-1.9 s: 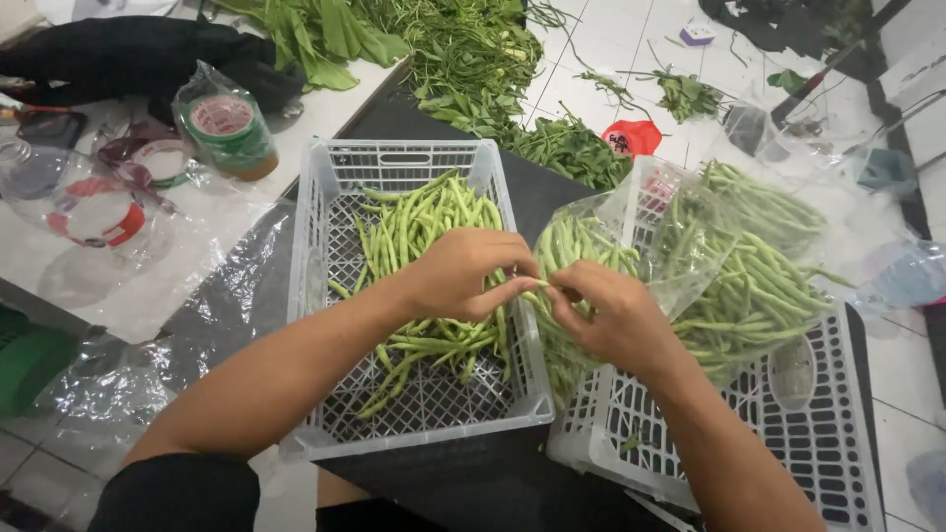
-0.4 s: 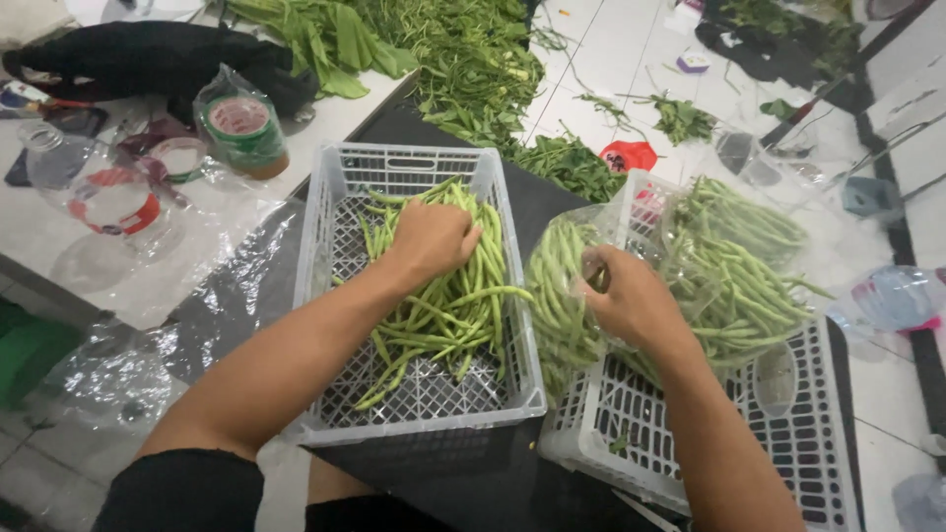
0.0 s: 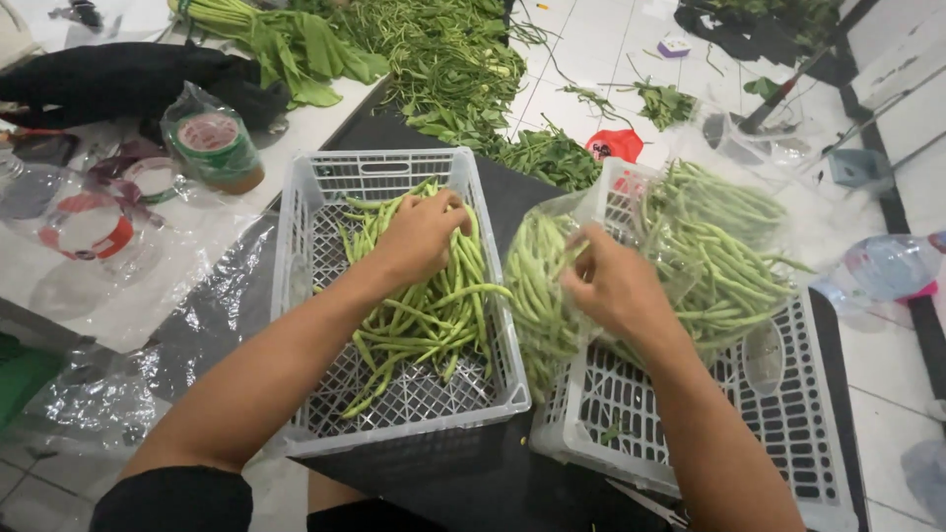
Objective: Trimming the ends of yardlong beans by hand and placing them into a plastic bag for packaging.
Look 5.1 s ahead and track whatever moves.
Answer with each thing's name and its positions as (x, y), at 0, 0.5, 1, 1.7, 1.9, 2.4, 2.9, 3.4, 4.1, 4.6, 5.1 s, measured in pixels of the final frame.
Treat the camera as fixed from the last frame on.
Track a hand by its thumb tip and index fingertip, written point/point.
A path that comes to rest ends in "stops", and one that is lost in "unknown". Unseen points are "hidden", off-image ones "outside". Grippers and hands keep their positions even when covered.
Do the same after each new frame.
green bean: (571, 259) (531, 227) (520, 232) (514, 245) (511, 249) (508, 261) (513, 281) (517, 282) (517, 289) (509, 283) (506, 271)
left hand: (440, 233)/(461, 232) (493, 245)/(530, 230) (481, 226)/(490, 210) (476, 238)/(479, 234) (477, 247)/(480, 242) (496, 264)/(488, 259) (505, 287)/(499, 284) (508, 290)/(506, 281) (507, 294)/(506, 294) (499, 285)/(497, 283) (476, 270)/(479, 270)
right hand: (560, 285)/(565, 260) (545, 255)/(523, 240) (534, 254)/(531, 238) (543, 247)/(550, 256) (536, 273)/(541, 268) (531, 267)/(532, 274) (517, 283)/(528, 285) (516, 292)/(517, 289) (514, 294)/(520, 298) (511, 292)/(515, 292) (517, 283)/(522, 286)

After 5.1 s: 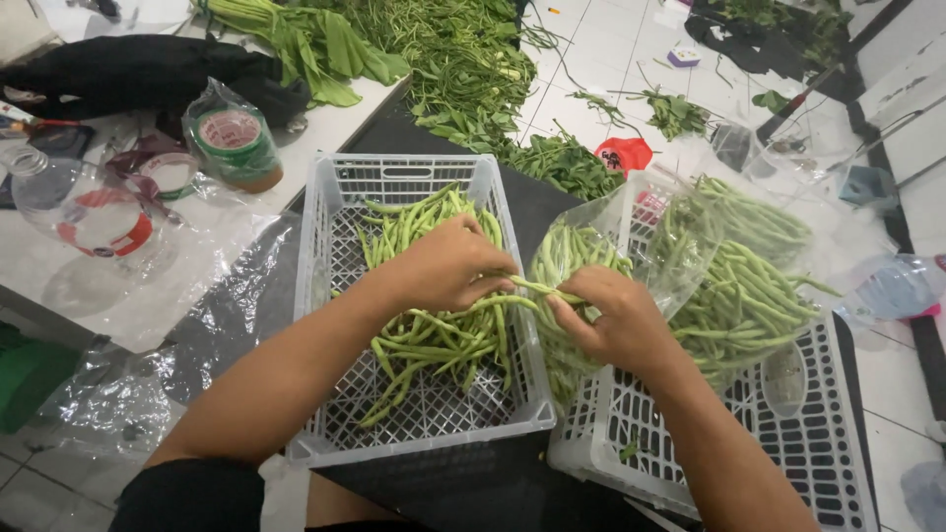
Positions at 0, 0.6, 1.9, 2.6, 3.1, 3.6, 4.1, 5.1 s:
green bean: (541, 288) (557, 288) (535, 223) (486, 223) hidden hidden hidden hidden
green bean: hidden hidden hidden hidden (607, 253) (558, 250) (529, 284) (526, 280)
left hand: (511, 287)/(512, 286) (525, 300)/(537, 278) (517, 260)/(504, 269) (494, 258)/(484, 241) (480, 266)/(514, 249) (531, 277)/(526, 265) (510, 249)/(536, 276) (487, 232)/(541, 218)
right hand: (552, 301)/(556, 304) (546, 296)/(555, 304) (621, 245)/(611, 248) (572, 313)/(599, 270) (599, 291)/(603, 259) (569, 278)/(569, 258) (546, 292)/(539, 282) (550, 297)/(556, 312)

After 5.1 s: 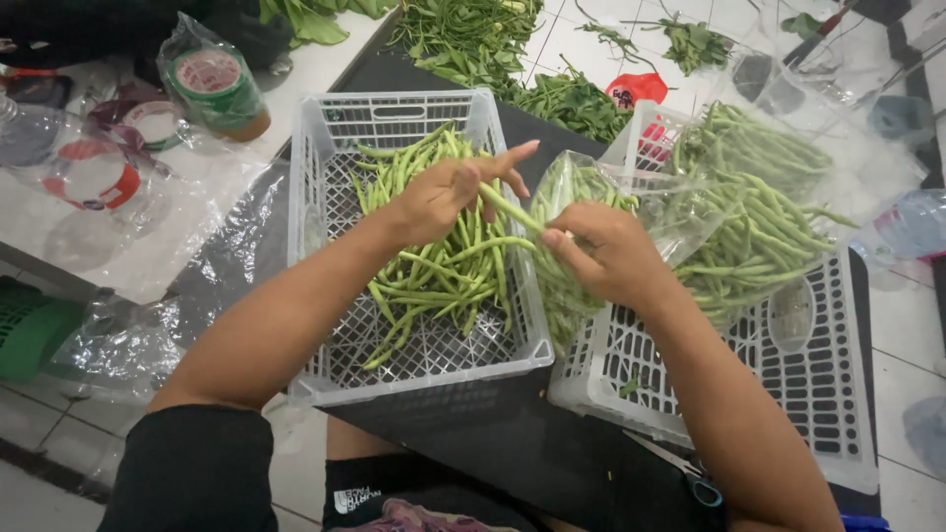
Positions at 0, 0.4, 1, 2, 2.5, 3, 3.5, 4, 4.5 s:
green bean: (517, 214) (509, 216) (511, 218) (533, 211) (531, 220) (536, 227) (533, 228) (534, 234) (530, 223)
left hand: (472, 161)/(532, 146) (470, 161)/(529, 132) (491, 161)/(534, 132) (526, 205)/(540, 197) (529, 219)/(537, 211) (528, 216)/(536, 216) (531, 225)/(532, 224) (535, 236)/(530, 230) (503, 183)/(498, 173)
right hand: (544, 231)/(550, 248) (529, 240)/(539, 248) (528, 248)/(537, 249) (531, 236)/(545, 244) (528, 244)/(540, 246) (533, 246)/(545, 252) (534, 239)/(543, 249) (538, 242)/(548, 246) (607, 209)/(606, 226)

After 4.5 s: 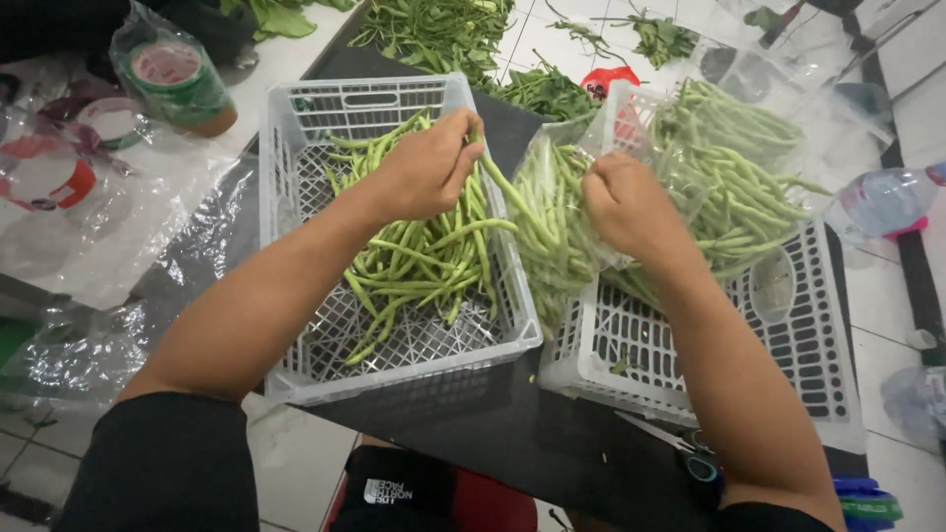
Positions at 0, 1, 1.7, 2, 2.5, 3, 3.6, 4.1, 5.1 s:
green bean: (513, 197) (439, 165) hidden hidden hidden hidden hidden hidden hidden
green bean: hidden hidden (614, 146) (583, 137) (556, 187) (563, 181) (540, 172) (513, 173) (505, 171)
left hand: (483, 155)/(477, 147) (444, 119)/(432, 136) (450, 169)/(478, 165) (466, 194)/(473, 196) (542, 181)/(539, 163) (547, 192)/(538, 182) (524, 178)/(521, 174) (506, 171)/(494, 166) (498, 173)/(497, 171)
right hand: (590, 179)/(590, 198) (558, 220)/(581, 194) (606, 132)/(622, 130) (579, 134)/(594, 129) (558, 190)/(572, 175) (571, 188)/(571, 166) (558, 173)/(556, 177) (527, 185)/(530, 186) (510, 173)/(514, 182)

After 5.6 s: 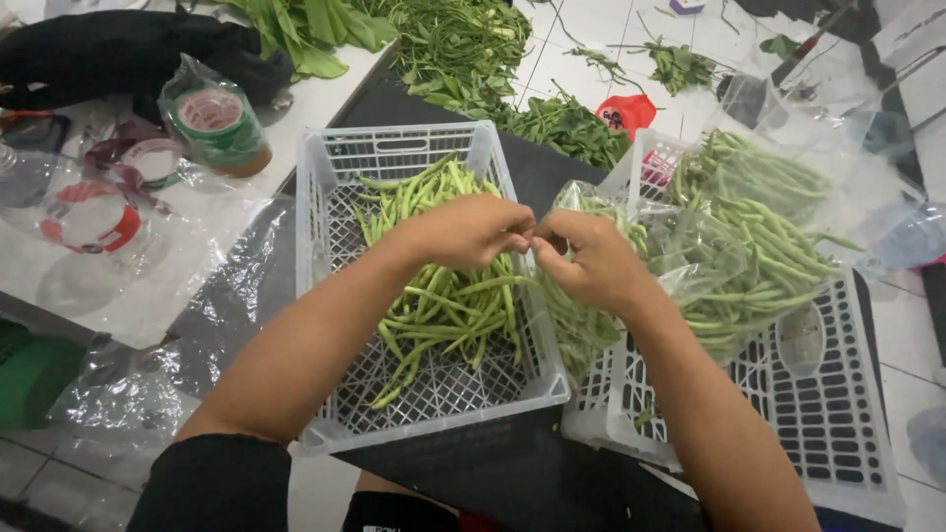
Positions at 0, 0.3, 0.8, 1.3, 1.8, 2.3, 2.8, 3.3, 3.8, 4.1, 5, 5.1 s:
green bean: (532, 238) (528, 237) (527, 244) (522, 245) (524, 242) (529, 229) (530, 224) (532, 213) (534, 209) (532, 200) (525, 194) (522, 188)
left hand: (524, 251)/(518, 252) (525, 250)/(519, 240) (523, 247)/(521, 243) (519, 255)/(511, 249) (521, 252)/(515, 248) (519, 239)/(515, 231) (517, 236)/(512, 229) (508, 226)/(501, 226) (511, 216)/(503, 214) (508, 202)/(501, 202) (498, 196)/(485, 193) (496, 191)/(483, 192)
right hand: (531, 239)/(529, 248) (536, 235)/(537, 239) (531, 248)/(536, 247) (531, 250)/(537, 254) (536, 245)/(543, 249) (548, 230)/(552, 234) (552, 221)/(556, 225) (558, 216)/(565, 220) stops

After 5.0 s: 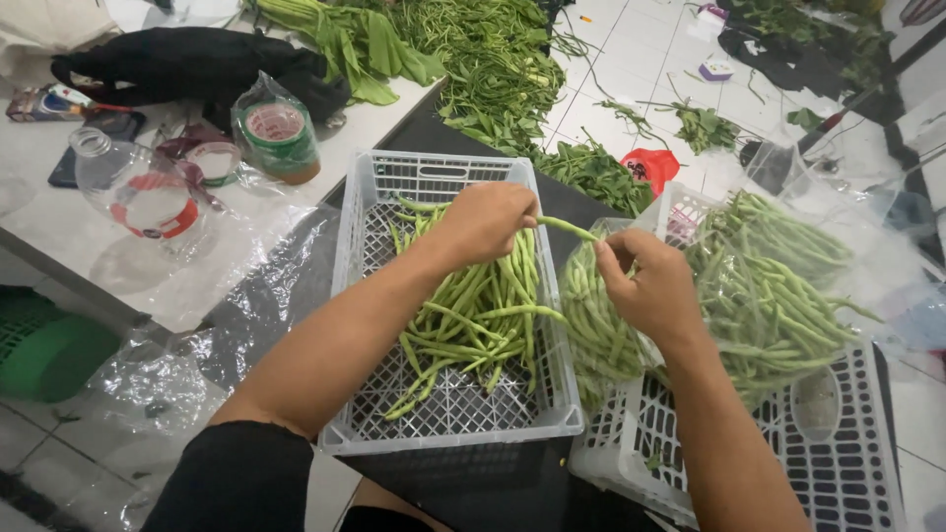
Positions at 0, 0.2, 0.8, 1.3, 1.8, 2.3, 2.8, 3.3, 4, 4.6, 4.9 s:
green bean: hidden hidden hidden hidden hidden hidden hidden hidden hidden (622, 248) (577, 263)
left hand: (536, 225)/(523, 220) (534, 220)/(521, 219) (486, 225)/(472, 230) (457, 279)/(459, 240) (502, 322)/(515, 260) (535, 336)/(546, 272) (522, 285)/(499, 261) (517, 234)/(500, 229) (527, 230)/(540, 244) (534, 226)/(532, 231) (530, 223)/(523, 230)
right hand: (597, 245)/(600, 250) (593, 245)/(598, 250) (637, 296)/(642, 292) (598, 302)/(643, 268) (583, 305)/(619, 260) (565, 310)/(623, 253) (579, 312)/(622, 254) (603, 282)/(639, 278) (685, 208)/(687, 216) (607, 268)/(607, 273) (577, 263)/(567, 258)

